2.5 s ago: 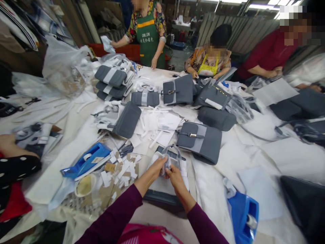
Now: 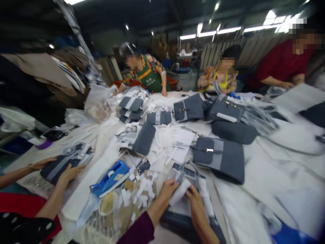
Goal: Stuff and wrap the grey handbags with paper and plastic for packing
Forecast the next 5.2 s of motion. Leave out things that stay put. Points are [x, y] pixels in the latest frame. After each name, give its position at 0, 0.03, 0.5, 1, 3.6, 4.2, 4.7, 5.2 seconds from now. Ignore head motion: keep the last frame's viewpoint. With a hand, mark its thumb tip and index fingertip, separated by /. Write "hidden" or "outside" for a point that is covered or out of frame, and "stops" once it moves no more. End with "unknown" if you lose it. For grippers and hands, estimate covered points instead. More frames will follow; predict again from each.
grey handbag with wrapped straps: [189, 207] [189, 208] [190, 205] [185, 201] hidden [185, 235] [191, 220] [188, 214]
white wrapping paper piece: [180, 192] [180, 191] [181, 193] [176, 190] hidden [172, 192] [176, 190] [174, 187]

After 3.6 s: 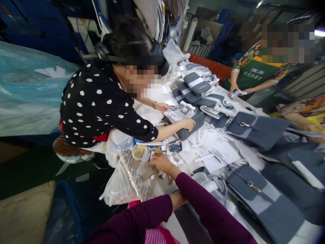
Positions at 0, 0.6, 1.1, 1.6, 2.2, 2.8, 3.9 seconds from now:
grey handbag with wrapped straps: hidden [211, 232] [213, 222] [209, 215] [211, 214] [214, 219] [211, 221]
white wrapping paper piece: hidden [202, 187] [212, 191] [206, 185] [211, 186] [209, 187] [203, 182]
right hand: [155, 163]/[154, 164] [222, 172]/[220, 172] [219, 217]/[221, 216] [205, 191]/[207, 191] [204, 190]/[205, 193] [214, 190]/[209, 191] [207, 183]/[203, 181]

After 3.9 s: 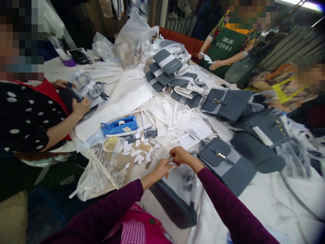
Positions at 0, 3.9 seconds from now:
left hand: [176, 166]/[175, 167] [174, 166]/[174, 154]
right hand: [175, 161]/[172, 160] [178, 167]/[178, 170]

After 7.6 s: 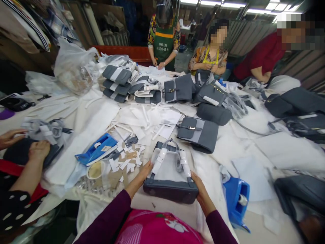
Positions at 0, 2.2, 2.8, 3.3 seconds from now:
grey handbag with wrapped straps: [171, 176] [130, 119] stops
grey handbag with gold clasp: [199, 134] [168, 164] [170, 175] [172, 176]
white wrapping paper piece: [159, 161] [122, 101] [125, 106] [125, 106]
left hand: [154, 163]/[156, 161] [153, 169]/[154, 168] [152, 164]/[154, 158] [181, 185]/[181, 188]
right hand: [190, 172]/[187, 171] [138, 105]/[139, 104] [198, 162]/[196, 162] [195, 195]/[198, 186]

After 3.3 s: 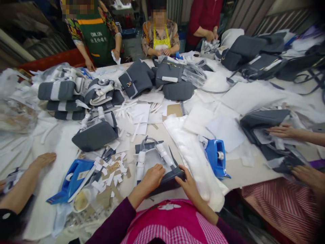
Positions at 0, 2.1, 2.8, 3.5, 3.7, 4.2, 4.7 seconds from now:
grey handbag with gold clasp: [157, 168] [152, 181] [157, 178] [157, 182] [161, 181] [159, 181] [162, 179]
left hand: [163, 175]/[165, 177] [133, 198]/[136, 199] [136, 180]/[135, 174] [131, 174]/[136, 173] [134, 176]/[136, 171] [134, 172]/[134, 166] [137, 159]/[138, 159]
right hand: [177, 176]/[179, 166] [162, 185]/[154, 181] [173, 173]/[175, 161] [133, 163]/[136, 159] [139, 164]/[143, 161] [144, 166]/[148, 162] [139, 166]/[144, 162]

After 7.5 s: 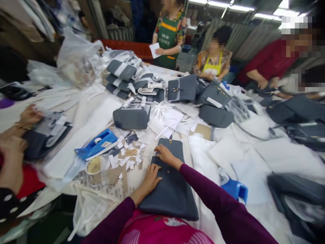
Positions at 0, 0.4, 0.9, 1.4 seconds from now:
grey handbag with gold clasp: [169, 182] [173, 180] [179, 180] [173, 177]
left hand: [161, 177]/[162, 170] [163, 170]/[167, 163] [173, 173]/[177, 162] [176, 183]/[179, 167]
right hand: [159, 155]/[155, 152] [197, 181]/[193, 179] [191, 182]/[192, 169] [187, 176]/[190, 167]

